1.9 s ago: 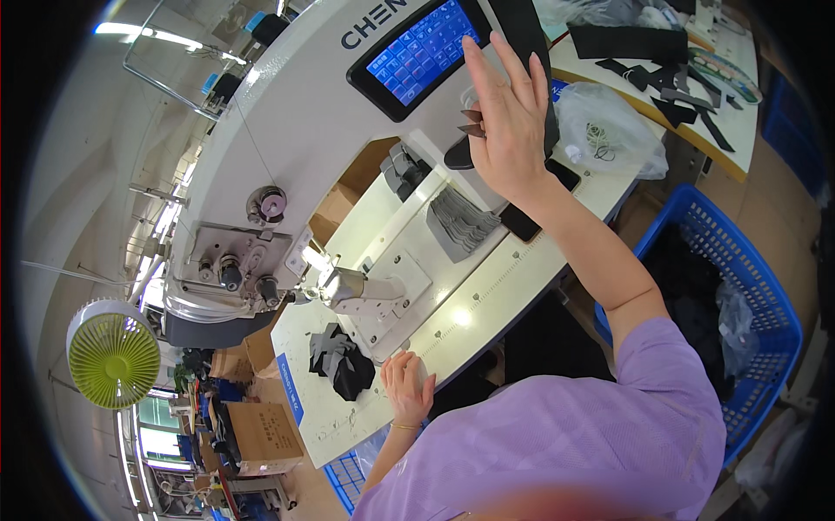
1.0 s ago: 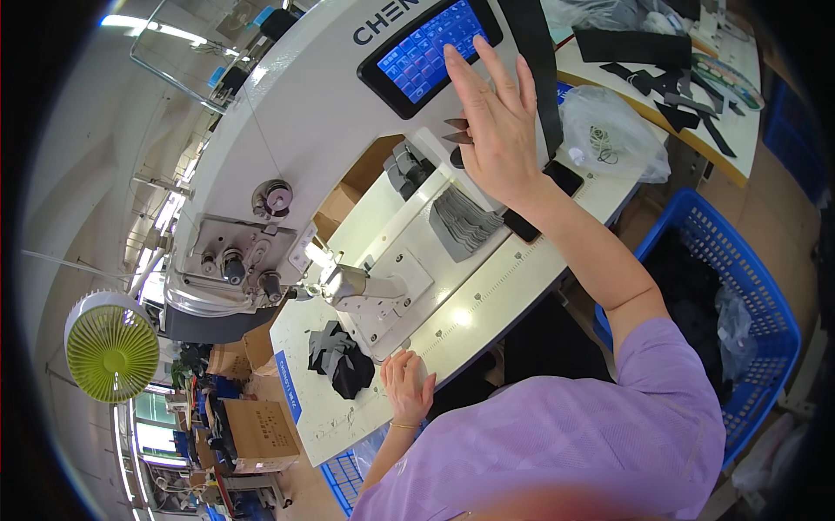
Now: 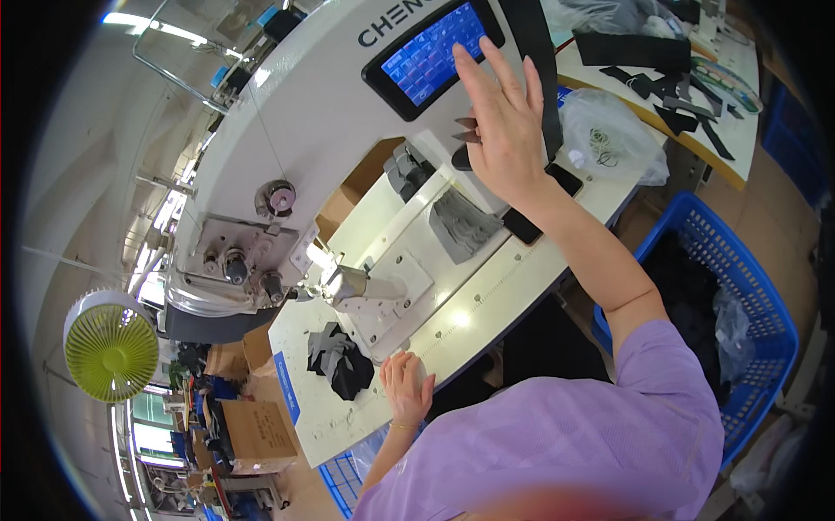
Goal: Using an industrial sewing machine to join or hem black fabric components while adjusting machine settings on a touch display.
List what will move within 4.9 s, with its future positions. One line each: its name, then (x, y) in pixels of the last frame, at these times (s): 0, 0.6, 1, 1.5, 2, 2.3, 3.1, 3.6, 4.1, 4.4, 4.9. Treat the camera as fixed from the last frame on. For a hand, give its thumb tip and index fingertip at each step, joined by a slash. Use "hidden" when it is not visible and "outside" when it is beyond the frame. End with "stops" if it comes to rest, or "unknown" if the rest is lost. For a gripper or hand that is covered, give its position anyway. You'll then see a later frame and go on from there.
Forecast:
metal thread snips: (467, 130) (498, 167) (457, 175) (491, 203) (501, 289) (512, 310) (511, 295) (499, 332) (472, 305) (436, 348) (428, 356)
left hand: (434, 377)/(417, 360) (520, 373)/(527, 351) (520, 370)/(521, 352) (519, 364)/(517, 349) (517, 357)/(516, 344) (513, 353)/(510, 344) (513, 361)/(509, 356) (505, 371)/(501, 366) (360, 363)/(331, 353) (345, 361)/(329, 346) (325, 351)/(323, 344)
right hand: (485, 116)/(463, 55) (513, 177)/(490, 136) (456, 190)/(434, 149) (501, 220)/(482, 186) (507, 297)/(503, 287) (518, 315)/(522, 311) (516, 287)/(493, 269) (506, 322)/(488, 306) (465, 303)/(445, 296) (435, 349)/(415, 343) (428, 355)/(408, 350)

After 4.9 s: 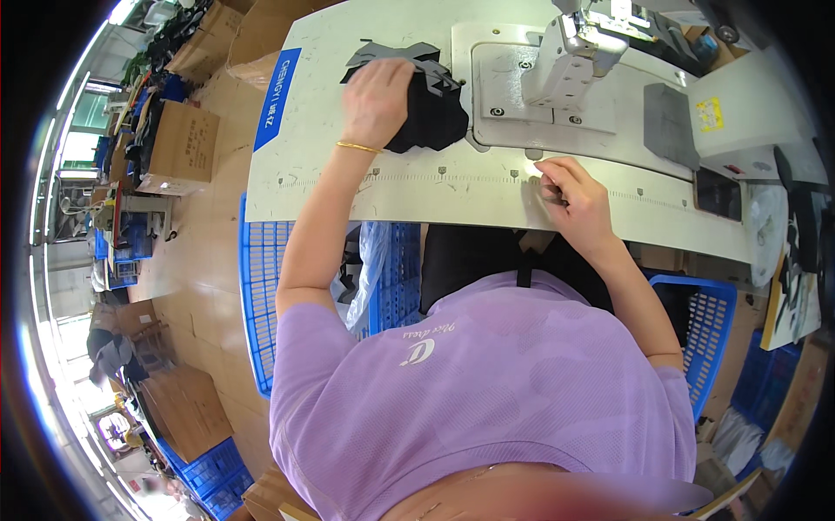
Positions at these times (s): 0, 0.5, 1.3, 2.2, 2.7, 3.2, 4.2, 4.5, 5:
metal thread snips: (553, 191) (577, 176) (617, 200) (710, 362) (710, 416) (704, 361) (684, 311) (637, 245) (513, 129)
sewn grey and black fabric strip: (372, 68) (557, 198) (591, 216) (689, 366) (689, 405) (706, 301) (691, 289) (688, 254) (471, 135)
left hand: (406, 76)/(415, 66) (547, 152)/(555, 147) (588, 174)/(587, 171) (722, 350)/(715, 338) (736, 391)/(717, 390) (716, 318)/(715, 308) (667, 288)/(664, 286) (655, 254)/(649, 258) (460, 139)/(466, 128)
right hand: (547, 187)/(541, 166) (551, 174)/(557, 160) (591, 187)/(588, 184) (706, 357)/(702, 355) (710, 397)/(710, 386) (703, 326)/(702, 314) (711, 272)/(705, 262) (687, 242)/(677, 242) (502, 123)/(501, 106)

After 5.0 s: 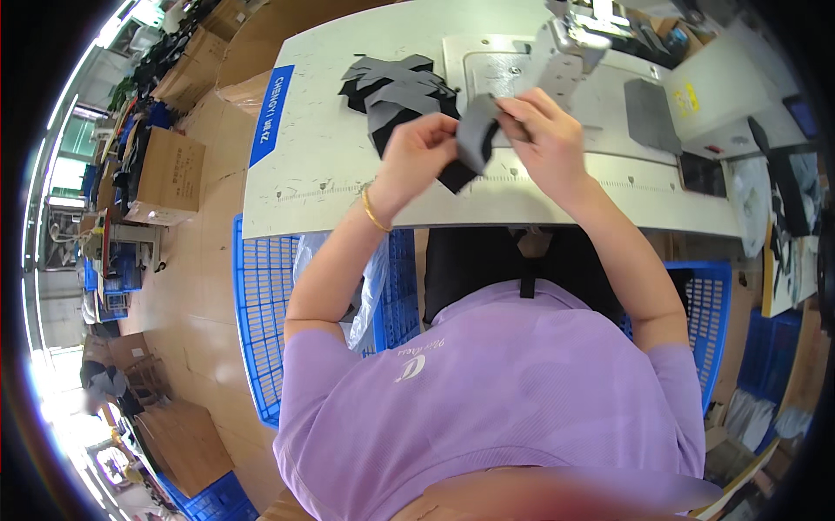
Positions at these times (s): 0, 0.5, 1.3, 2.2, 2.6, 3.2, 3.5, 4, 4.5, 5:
metal thread snips: (513, 126) (438, 157) (449, 191) (548, 172) (754, 166) (711, 217) (744, 140) (749, 152) (715, 223) (703, 255)
pile of sewn grey and black fabric pieces: (398, 99) (408, 110) (315, 263) hidden hidden hidden hidden hidden hidden hidden
sewn grey and black fabric strip: (472, 135) (402, 74) hidden hidden hidden hidden hidden hidden hidden hidden
left hand: (461, 140)/(466, 131) (408, 63)/(384, 54) (297, 261)/(294, 232) (349, 260)/(328, 250) (384, 254)/(379, 267) (572, 221)/(563, 218) (563, 204)/(546, 215) stops
right hand: (502, 122)/(501, 105) (437, 153)/(424, 124) (434, 184)/(400, 167) (549, 156)/(537, 124) (760, 145)/(788, 130) (713, 193)/(739, 175) (747, 128)/(785, 121) (747, 136)/(790, 130) (717, 205)/(749, 189) (710, 239)/(730, 227)

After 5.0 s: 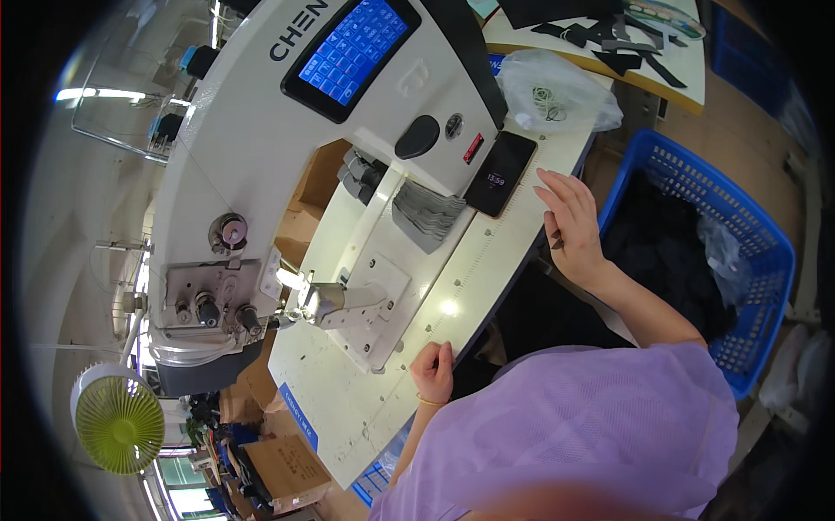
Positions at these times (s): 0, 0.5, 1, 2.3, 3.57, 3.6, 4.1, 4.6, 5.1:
metal thread snips: (557, 241) (482, 230) (426, 196) (421, 197) (446, 219) (448, 225) (593, 296) hidden hidden
left hand: (446, 343)/(447, 360) (446, 343)/(446, 360) (447, 344)/(447, 360) outside unknown
right hand: (553, 215)/(541, 188) (470, 196)/(452, 169) (420, 166)/(396, 125) (420, 170)/(395, 122) (444, 193)/(420, 154) (447, 198)/(423, 161) (598, 285)/(587, 262) (678, 303)/(684, 301) (661, 301)/(682, 300)

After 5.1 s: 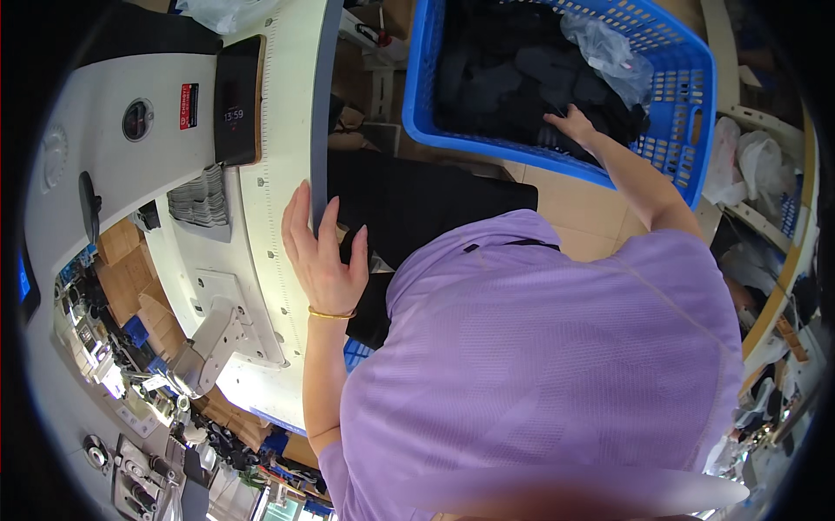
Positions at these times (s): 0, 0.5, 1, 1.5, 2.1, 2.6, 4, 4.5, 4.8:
bunch of black fabric pieces: (519, 78) (519, 78) (507, 64) (512, 65) (507, 64) (527, 64) (276, 431) stops
right hand: (543, 117)/(569, 108) (501, 94)/(515, 103) (439, 92)/(451, 85) (468, 97)/(500, 77) (454, 115)/(467, 98) (542, 69)/(531, 52) (280, 372)/(260, 357) (246, 380)/(217, 379) (304, 354)/(284, 369)

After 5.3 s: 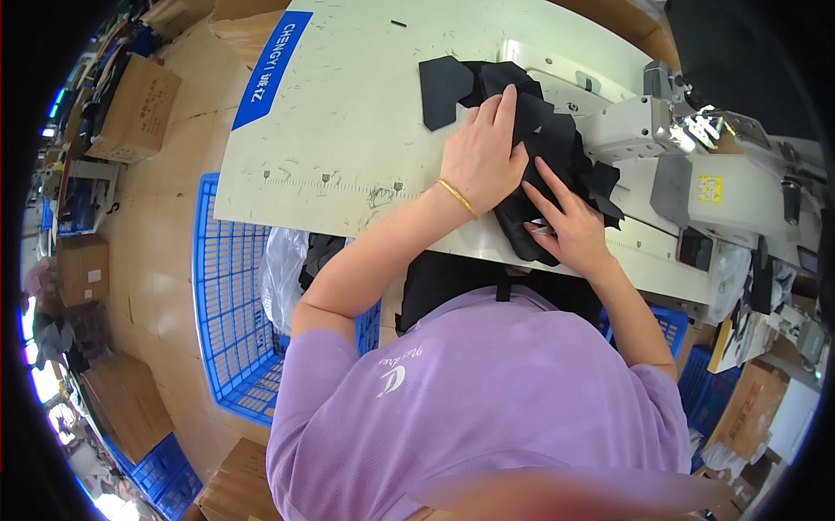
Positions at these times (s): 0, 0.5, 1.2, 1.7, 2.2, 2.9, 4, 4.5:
metal thread snips: (541, 229) (551, 231) (611, 256) (685, 255) (681, 171) (662, 153) (668, 200) (677, 202)
bunch of black fabric pieces: (535, 156) (522, 154) (565, 185) (600, 204) (577, 197) (594, 201) (592, 205) (602, 209)
grey fabric strip: hidden hidden (730, 226) (730, 226) (730, 226) (683, 198) (713, 216) (714, 225)
left hand: (522, 146)/(509, 93) (412, 72)/(435, 70) (554, 147)/(578, 155) (575, 138)/(569, 99) (617, 202)/(610, 192) (612, 197)/(612, 190) (617, 183)/(629, 179) (630, 175)/(627, 174)
right hand: (532, 227)/(526, 185) (545, 231)/(536, 194) (598, 217)/(611, 212) (667, 240)/(669, 234) (672, 160)/(677, 141) (658, 160)/(662, 150) (641, 197)/(642, 203) (646, 196)/(645, 194)

